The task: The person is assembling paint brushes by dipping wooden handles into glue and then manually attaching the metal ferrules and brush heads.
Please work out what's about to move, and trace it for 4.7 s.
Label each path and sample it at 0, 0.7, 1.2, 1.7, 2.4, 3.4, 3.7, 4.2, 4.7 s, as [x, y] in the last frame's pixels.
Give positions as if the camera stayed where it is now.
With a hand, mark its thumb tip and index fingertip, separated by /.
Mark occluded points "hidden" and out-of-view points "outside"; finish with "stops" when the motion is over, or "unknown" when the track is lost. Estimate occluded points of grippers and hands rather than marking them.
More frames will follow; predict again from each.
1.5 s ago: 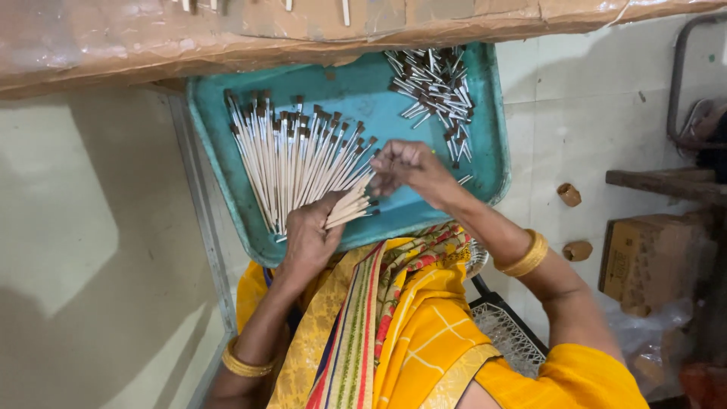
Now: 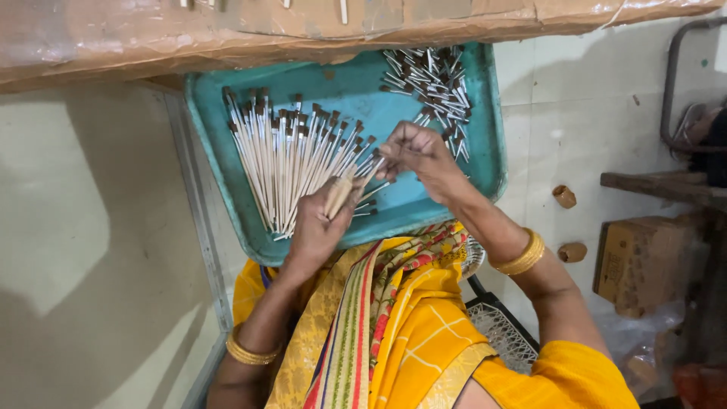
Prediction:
bundle of wooden handles: [337, 199] [299, 192] [328, 187] [319, 190] [308, 189] [299, 189] [323, 191] [328, 194] [295, 190]
brush head with metal ferrule: hidden hidden [387, 146] [376, 162] hidden hidden hidden hidden hidden
left hand: [356, 199]/[359, 185] [310, 196]/[319, 181] [349, 193]/[358, 177] [324, 197]/[328, 181] [334, 192]/[344, 178] [310, 198]/[319, 188] [343, 198]/[351, 183] [355, 197]/[361, 187] [307, 195]/[311, 180]
right hand: [388, 149]/[391, 153] [415, 117]/[406, 105] [396, 132]/[396, 134] [377, 166]/[379, 164] [383, 133]/[382, 130] [434, 147]/[427, 132] [395, 141]/[395, 139] [390, 147]/[394, 149] [436, 180]/[429, 165]

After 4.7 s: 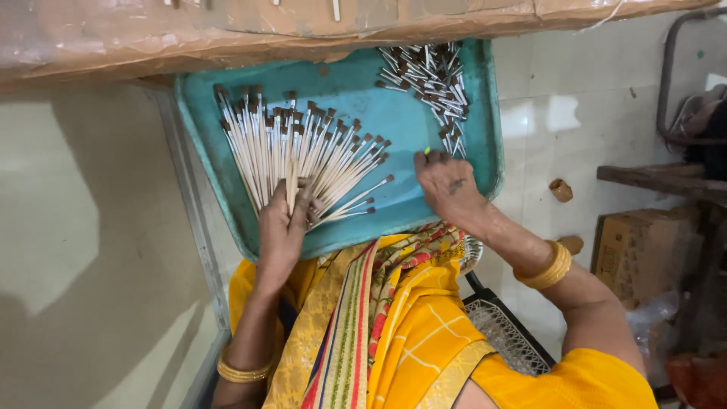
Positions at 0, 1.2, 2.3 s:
bundle of wooden handles: [292, 191] [346, 191] [322, 185]
left hand: [305, 195]/[308, 180] [329, 202]/[333, 175] [339, 187]/[352, 171]
right hand: [434, 179]/[427, 163] [368, 136]/[373, 142] [387, 124]/[382, 124]

